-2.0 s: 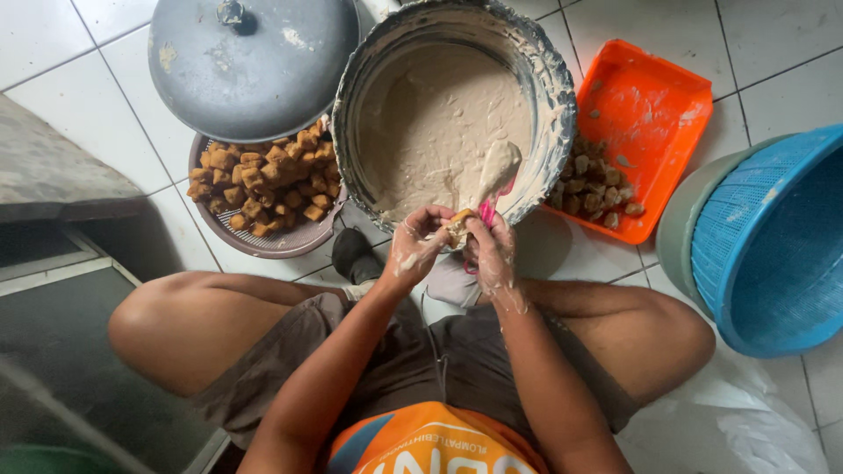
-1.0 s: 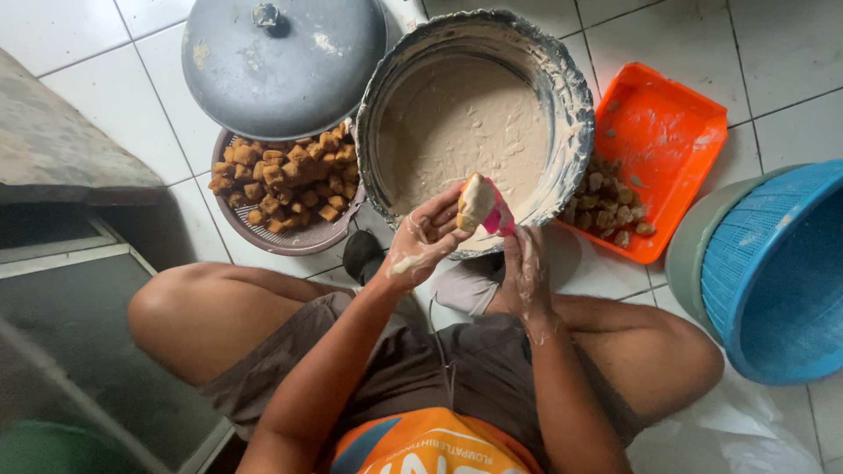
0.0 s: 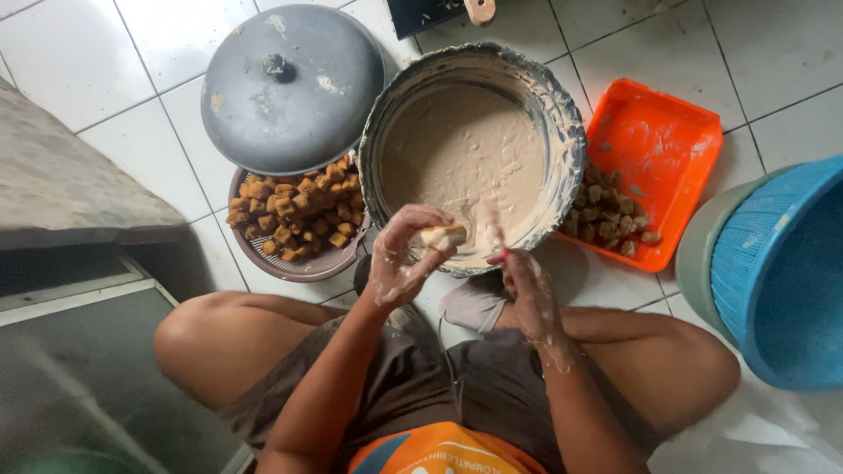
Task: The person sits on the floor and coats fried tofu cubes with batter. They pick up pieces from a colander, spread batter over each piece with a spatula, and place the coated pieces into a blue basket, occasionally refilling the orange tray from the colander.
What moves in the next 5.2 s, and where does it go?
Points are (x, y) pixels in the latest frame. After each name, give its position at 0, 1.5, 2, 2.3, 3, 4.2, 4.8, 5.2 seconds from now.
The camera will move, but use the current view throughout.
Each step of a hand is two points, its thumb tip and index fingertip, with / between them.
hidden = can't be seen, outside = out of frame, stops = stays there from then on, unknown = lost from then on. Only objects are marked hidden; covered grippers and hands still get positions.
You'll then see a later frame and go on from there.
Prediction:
pink spatula: (501, 245) (585, 159) (456, 244) (453, 262) (482, 238) (501, 241) (501, 245) (501, 256)
fried tofu cube: hidden hidden hidden hidden (460, 261) (443, 240) (467, 242) (457, 245)
left hand: (452, 251)/(445, 227) (328, 205)/(319, 197) (350, 237)/(339, 226) (339, 225)/(337, 238) (452, 246)/(452, 248) (456, 238)/(455, 238) (465, 270)/(462, 233) (468, 264)/(461, 234)
right hand: (513, 253)/(492, 261) (577, 183)/(574, 179) (474, 245)/(476, 244) (467, 266)/(466, 252) (451, 276)/(466, 259) (492, 260)/(487, 260) (506, 260)/(507, 251) (504, 273)/(512, 270)

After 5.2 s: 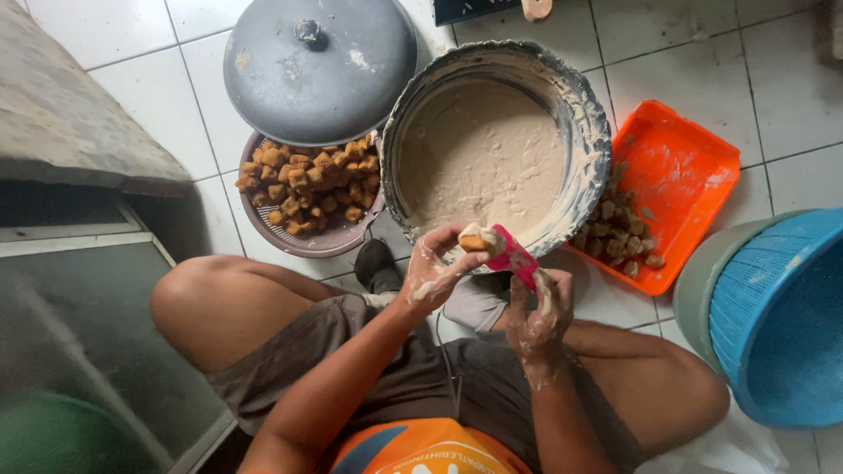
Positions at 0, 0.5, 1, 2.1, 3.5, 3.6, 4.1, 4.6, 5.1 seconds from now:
pink spatula: (516, 259) (499, 269) (546, 255) (677, 267) (468, 261) (473, 256) (528, 243) (528, 235) (520, 248)
fried tofu cube: (476, 242) (457, 219) (476, 253) (649, 256) hidden hidden hidden hidden hidden
fried tofu cube: hidden hidden hidden hidden (353, 199) (363, 186) (506, 261) (487, 258) (483, 223)
left hand: (485, 263)/(480, 232) (450, 218)/(455, 202) (482, 264)/(479, 242) (420, 224)/(414, 201) (363, 200)/(350, 196) (373, 197)/(364, 192) (494, 274)/(488, 259) (478, 260)/(486, 257) (472, 225)/(476, 222)
right hand: (518, 277)/(525, 275) (508, 285)/(513, 276) (514, 281)/(504, 274) (645, 245)/(657, 248) (474, 276)/(470, 268) (476, 272)/(473, 266) (500, 263)/(509, 253) (502, 256)/(506, 252) (522, 257)/(504, 268)

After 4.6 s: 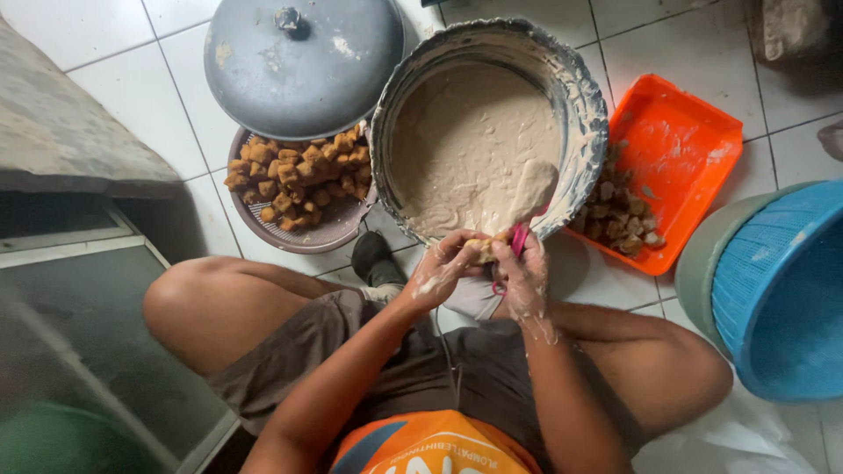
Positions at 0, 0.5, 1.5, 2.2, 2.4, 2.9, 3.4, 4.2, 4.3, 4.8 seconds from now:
pink spatula: (524, 221) (516, 234) (517, 243) (492, 237) (535, 236) (547, 227) (659, 198) (483, 210) (480, 216) (466, 234)
fried tofu cube: (483, 246) (478, 211) (466, 215) (454, 215) (467, 225) (509, 245) (622, 193) hidden hidden hidden
left hand: (474, 249)/(482, 245) (467, 213)/(471, 210) (471, 233)/(467, 200) (455, 233)/(445, 201) (468, 243)/(460, 200) (480, 255)/(485, 203) (393, 207)/(390, 186) (347, 205)/(333, 197) (331, 198)/(311, 188) (293, 169)/(279, 163)
right hand: (498, 243)/(503, 239) (519, 244)/(501, 256) (525, 265)/(536, 256) (507, 258)/(493, 260) (502, 264)/(501, 252) (503, 252)/(516, 237) (624, 192)/(635, 195) (497, 217)/(501, 222) (493, 222)/(496, 225) (484, 246)/(480, 241)

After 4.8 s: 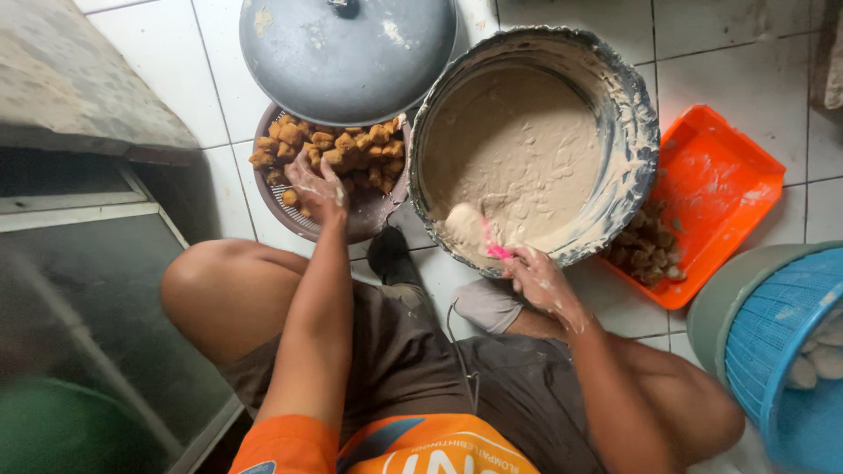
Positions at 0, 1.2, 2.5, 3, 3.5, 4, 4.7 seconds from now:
pink spatula: (491, 246) (557, 244) (532, 252) (549, 259) (527, 260) (579, 271) (635, 258)
fried tofu cube: hidden (525, 255) (507, 243) (508, 235) (487, 231) (517, 276) (592, 275)
left hand: (322, 156)/(308, 147) (512, 256)/(516, 242) (498, 240)/(514, 236) (518, 255)/(511, 224) (505, 246)/(508, 217) (516, 293)/(521, 250) (525, 296)/(531, 244)
right hand: (509, 262)/(505, 255) (523, 266)/(528, 258) (543, 276)/(530, 269) (552, 278)/(559, 270) (542, 286)/(534, 279) (528, 294)/(538, 276) (596, 280)/(599, 278)

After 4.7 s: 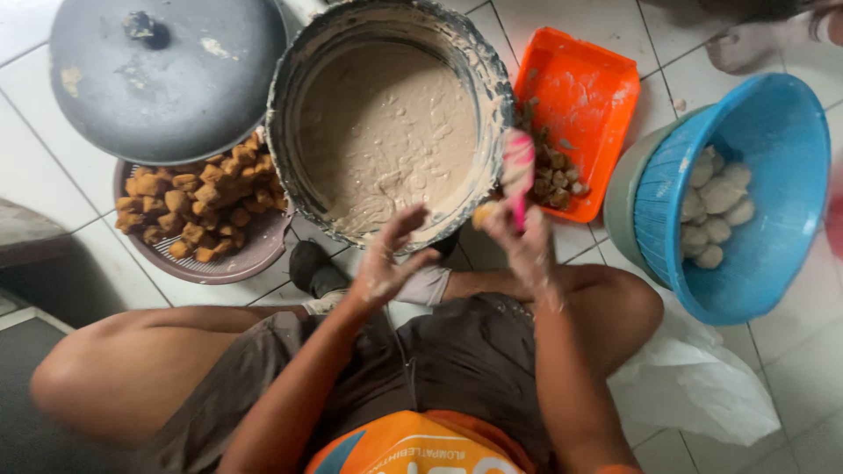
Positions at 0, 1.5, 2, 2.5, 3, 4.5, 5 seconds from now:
pink spatula: (518, 184) (425, 211) (441, 211) (451, 171) (454, 188) (462, 199) (461, 220)
fried tofu cube: hidden hidden hidden (419, 193) (427, 216) (371, 187) (386, 241)
left hand: (431, 256)/(418, 206) (278, 197)/(238, 183) (263, 202)/(245, 193) (406, 211)/(406, 180) (418, 219)/(419, 195) (382, 204)/(365, 163) (395, 257)/(377, 210)
right hand: (490, 218)/(496, 215) (439, 226)/(438, 227) (449, 232)/(447, 229) (426, 205)/(430, 195) (431, 218)/(429, 211) (462, 222)/(475, 211) (434, 245)/(429, 234)

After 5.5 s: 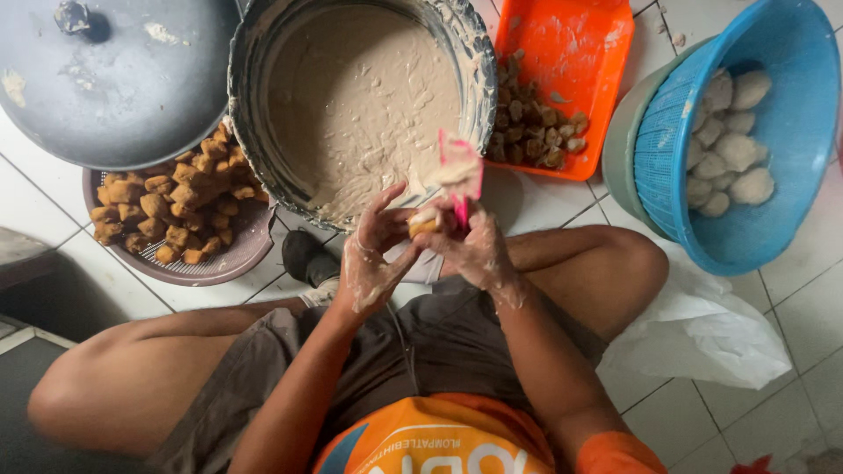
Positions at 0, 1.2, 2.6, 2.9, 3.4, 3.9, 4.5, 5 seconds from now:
pink spatula: (460, 188) (404, 165) (406, 146) (422, 142) (417, 143) (416, 191) (433, 173) (455, 166)
fried tofu cube: hidden hidden (390, 171) (397, 175) (391, 179) (364, 170) (370, 172) (333, 166)
left hand: (421, 247)/(398, 186) (203, 192)/(174, 187) (382, 179)/(381, 171) (392, 186)/(391, 179) (392, 189)/(395, 181) (373, 178)/(362, 176) (377, 197)/(363, 166) (332, 183)/(303, 119)
right hand: (424, 235)/(427, 206) (421, 172)/(426, 169) (389, 196)/(402, 175) (409, 182)/(414, 173) (406, 175)/(407, 173) (428, 200)/(411, 213) (442, 193)/(450, 184) (458, 191)/(462, 187)

